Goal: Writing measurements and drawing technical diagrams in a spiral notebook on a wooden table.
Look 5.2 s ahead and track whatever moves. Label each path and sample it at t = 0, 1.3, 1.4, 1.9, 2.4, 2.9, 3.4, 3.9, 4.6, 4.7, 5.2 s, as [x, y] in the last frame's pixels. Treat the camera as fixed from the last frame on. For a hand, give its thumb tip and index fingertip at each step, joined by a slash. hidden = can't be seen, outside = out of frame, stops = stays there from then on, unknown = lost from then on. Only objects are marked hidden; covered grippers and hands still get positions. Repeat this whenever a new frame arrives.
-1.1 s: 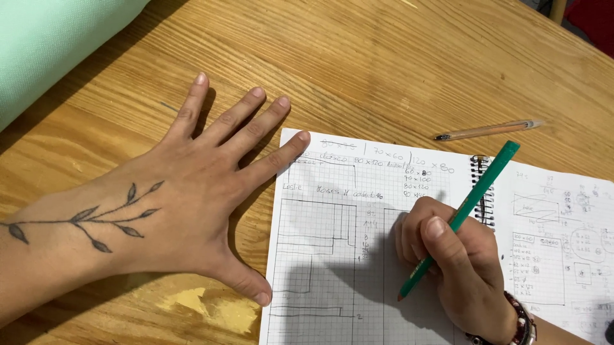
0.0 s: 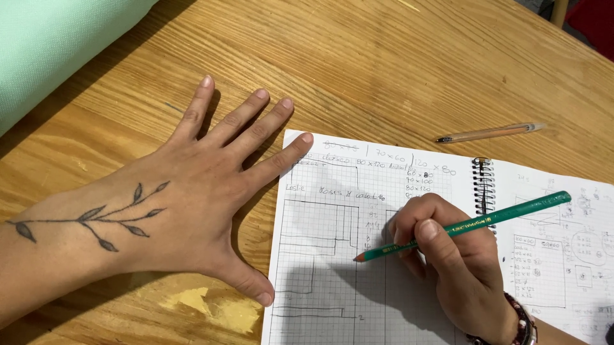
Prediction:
green pencil: [462, 227] [470, 222] [471, 222] [460, 223] [460, 223] [460, 223] [460, 224] [440, 247] [388, 320] [386, 321] [374, 322]
left hand: [272, 312]/[310, 137] [271, 313]/[313, 136] [271, 313]/[313, 136] [271, 313]/[314, 137] [272, 313]/[312, 137] [271, 312]/[314, 138] [271, 313]/[313, 138] [275, 300]/[310, 140] [276, 299]/[306, 141] [276, 300]/[306, 140] [278, 306]/[304, 140]
right hand: [425, 221]/[399, 245] [424, 212]/[407, 219] [425, 212]/[408, 219] [418, 216]/[410, 221] [417, 217]/[411, 223] [416, 217]/[411, 223] [416, 217]/[410, 225] [397, 248]/[399, 241] [346, 332]/[351, 318] [345, 334]/[348, 318] [339, 334]/[342, 322]

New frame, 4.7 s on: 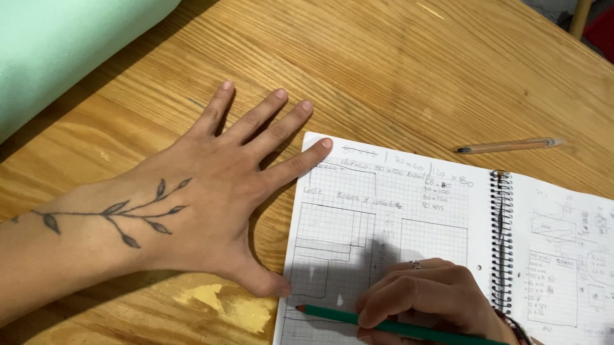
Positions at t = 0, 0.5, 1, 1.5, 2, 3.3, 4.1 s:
green pencil: [405, 329] [391, 329] [387, 327] [393, 325] [390, 325] [500, 260] [421, 324]
right hand: [362, 339]/[365, 323] [355, 338]/[359, 326] [353, 338]/[351, 320] [360, 332]/[356, 318] [358, 330]/[354, 316] [460, 236]/[443, 243] [373, 324]/[367, 318]

